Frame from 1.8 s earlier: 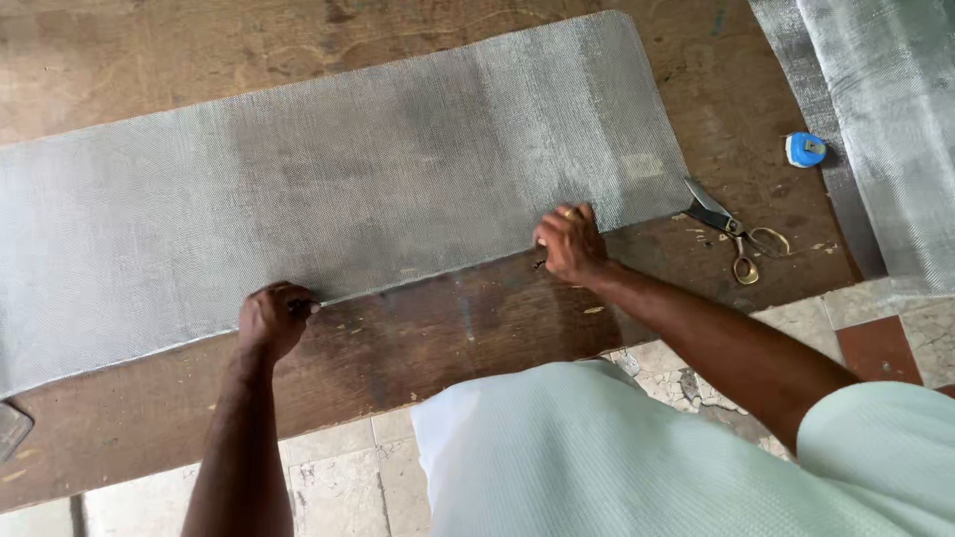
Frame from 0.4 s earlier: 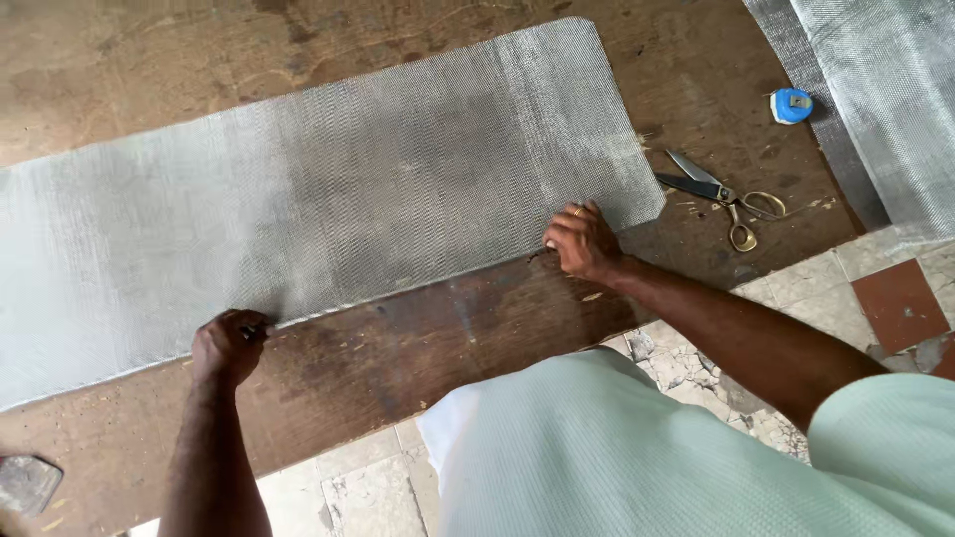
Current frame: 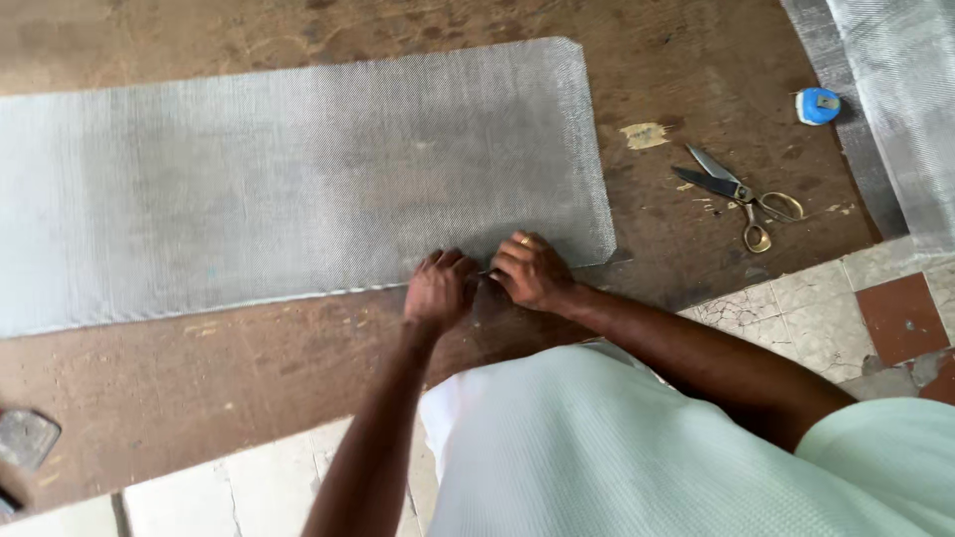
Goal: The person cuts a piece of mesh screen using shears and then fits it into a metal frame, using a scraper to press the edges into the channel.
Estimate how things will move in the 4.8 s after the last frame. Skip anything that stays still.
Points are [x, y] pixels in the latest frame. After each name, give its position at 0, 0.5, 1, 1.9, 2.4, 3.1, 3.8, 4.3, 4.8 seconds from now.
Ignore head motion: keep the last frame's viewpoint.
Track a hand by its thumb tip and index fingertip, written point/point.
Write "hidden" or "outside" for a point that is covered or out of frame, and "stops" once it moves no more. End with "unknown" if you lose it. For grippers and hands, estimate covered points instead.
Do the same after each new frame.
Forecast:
rectangular mesh screen piece: [239, 186] [235, 188] [244, 187] [242, 190] [260, 192] [299, 184] [422, 35] [341, 73] [417, 102]
left hand: [478, 285]/[475, 274] [465, 267]/[469, 272] [463, 272]/[466, 275] [457, 273]/[459, 276] [455, 272]/[458, 274] [412, 286]/[336, 281] [482, 281]/[451, 242] [500, 315]/[487, 280] [515, 313]/[502, 297]
right hand: [497, 278]/[502, 270] [523, 273]/[521, 266] [546, 263]/[537, 265] [578, 266]/[575, 260] [590, 272]/[592, 259] [608, 273]/[611, 265] [550, 272]/[549, 257] [529, 295]/[504, 266] [532, 297]/[515, 286]

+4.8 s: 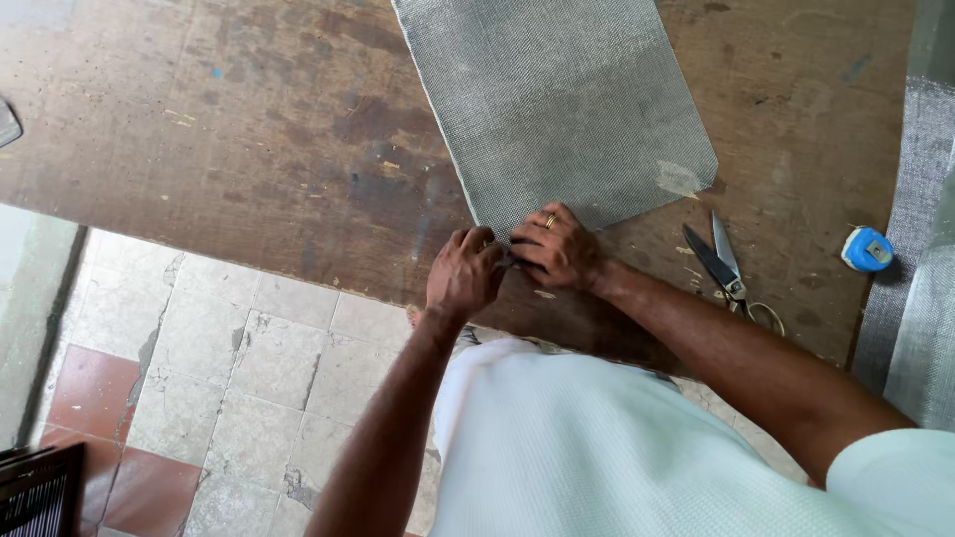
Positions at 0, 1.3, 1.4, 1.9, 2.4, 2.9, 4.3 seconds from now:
rectangular mesh screen piece: [522, 22] [535, 4] outside outside outside outside outside
left hand: [500, 271]/[497, 250] [490, 263]/[495, 256] [487, 261]/[494, 257] [484, 263]/[490, 255] stops
right hand: [523, 266]/[514, 247] [562, 232]/[552, 229] [565, 229]/[557, 226] [596, 233]/[583, 225] [629, 212]/[618, 212] [647, 207]/[641, 202] [718, 186]/[709, 176]

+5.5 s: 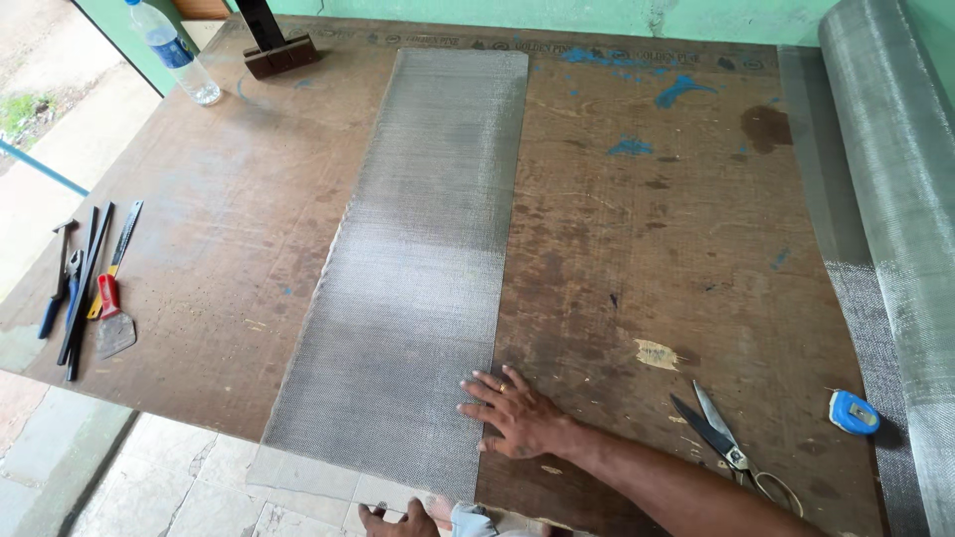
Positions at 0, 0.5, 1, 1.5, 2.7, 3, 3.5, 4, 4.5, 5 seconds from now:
rectangular mesh screen piece: [425, 239] [535, 240] [553, 258] [536, 264] [533, 260] [531, 261] [533, 259] [535, 262] stops
left hand: [408, 491]/[356, 511] [412, 455]/[376, 437] [424, 474]/[415, 433] [459, 493]/[445, 468] [450, 470]/[434, 466] [447, 473]/[434, 473] [447, 489]/[436, 472] [442, 485]/[434, 475] stops
right hand: [479, 450]/[462, 407] [525, 462]/[517, 418] [493, 470]/[473, 430] [465, 474]/[448, 442] [444, 452]/[458, 450] [453, 460]/[450, 450] [465, 457]/[460, 446] [485, 424]/[481, 427] [493, 414]/[491, 418] [516, 407]/[511, 403]

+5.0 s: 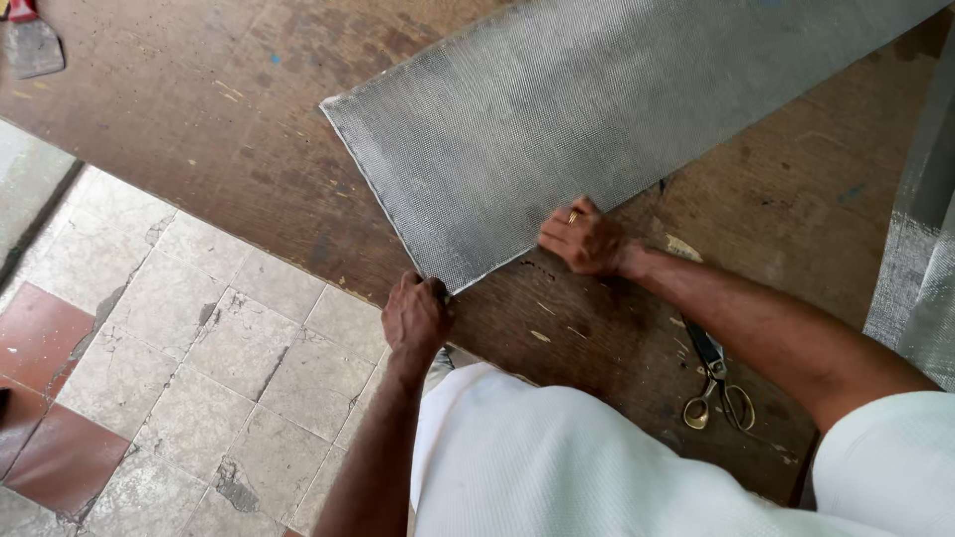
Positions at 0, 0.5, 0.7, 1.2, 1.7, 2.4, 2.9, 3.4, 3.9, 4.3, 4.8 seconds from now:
rectangular mesh screen piece: [634, 75] [595, 106] [593, 103] [595, 100] [597, 97] [586, 109] [573, 114] [572, 110] [514, 160] [509, 161] [500, 156]
left hand: [450, 303]/[442, 293] [460, 291]/[458, 281] [461, 289]/[459, 288] [460, 296]/[459, 289] [459, 295]/[454, 286] [460, 296]/[455, 291] [455, 295]/[452, 293] [445, 294]/[446, 292] [467, 285]/[464, 283] stops
right hand: [549, 243]/[544, 238] [500, 274]/[490, 273] [499, 276]/[493, 268] [516, 260]/[511, 257] [542, 258]/[537, 250] [564, 247]/[563, 241] [594, 230]/[589, 232] [591, 214]/[587, 218] [501, 288]/[497, 274] [515, 280]/[510, 270] [543, 261]/[537, 260]

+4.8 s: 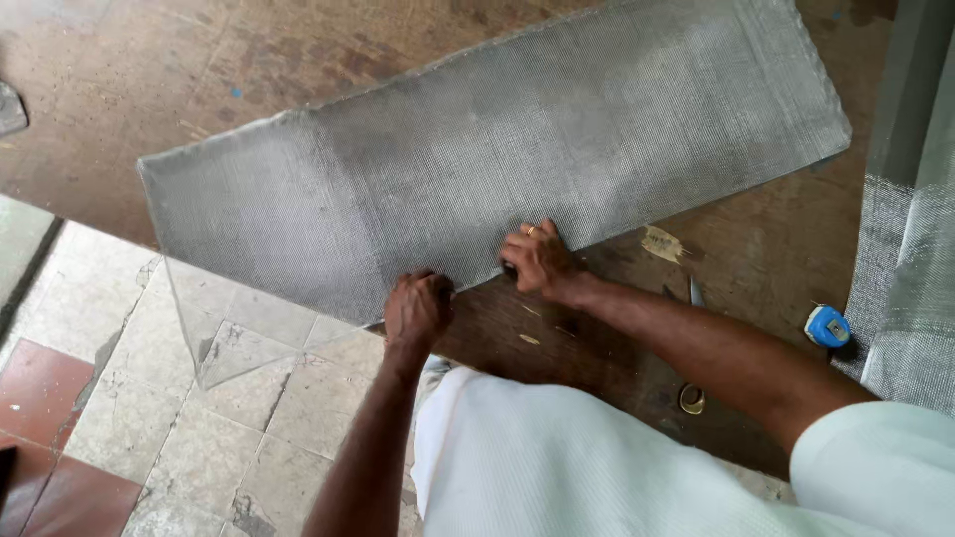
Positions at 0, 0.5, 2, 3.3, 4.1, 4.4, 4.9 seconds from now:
rectangular mesh screen piece: [475, 167] [463, 172] [468, 162] [407, 187] [405, 192] [396, 191] [390, 181]
left hand: [446, 298]/[450, 296] [437, 293]/[440, 295] [422, 290]/[428, 292] [474, 284]/[483, 281] [473, 283]/[479, 281] [472, 280]/[481, 279] [471, 275]/[478, 274]
right hand: [524, 266]/[518, 266] [541, 269]/[536, 262] [591, 239]/[588, 232] [547, 274]/[538, 268] [577, 272]/[574, 269] [582, 264]/[577, 262] [609, 263]/[600, 259]

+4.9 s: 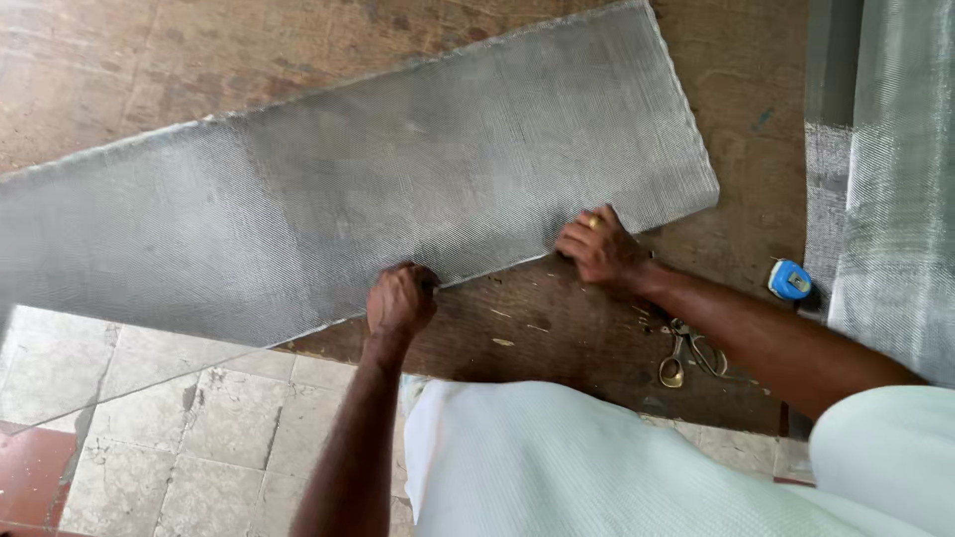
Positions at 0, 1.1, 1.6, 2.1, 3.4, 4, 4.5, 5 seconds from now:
rectangular mesh screen piece: [328, 206] [313, 195] [245, 214] [250, 209] [270, 194] stops
left hand: [431, 286]/[438, 283] [471, 289]/[473, 282] [460, 291]/[467, 283] [461, 286]/[465, 280] [449, 285]/[454, 274] [446, 276]/[456, 272] [448, 280]/[455, 275] [453, 273]/[452, 272]
right hand: [566, 249]/[557, 246] [507, 286]/[502, 270] [512, 286]/[516, 279] [538, 279]/[531, 275] [594, 278]/[586, 267] [617, 260]/[605, 260] [643, 273]/[628, 255] [640, 257]/[638, 246]

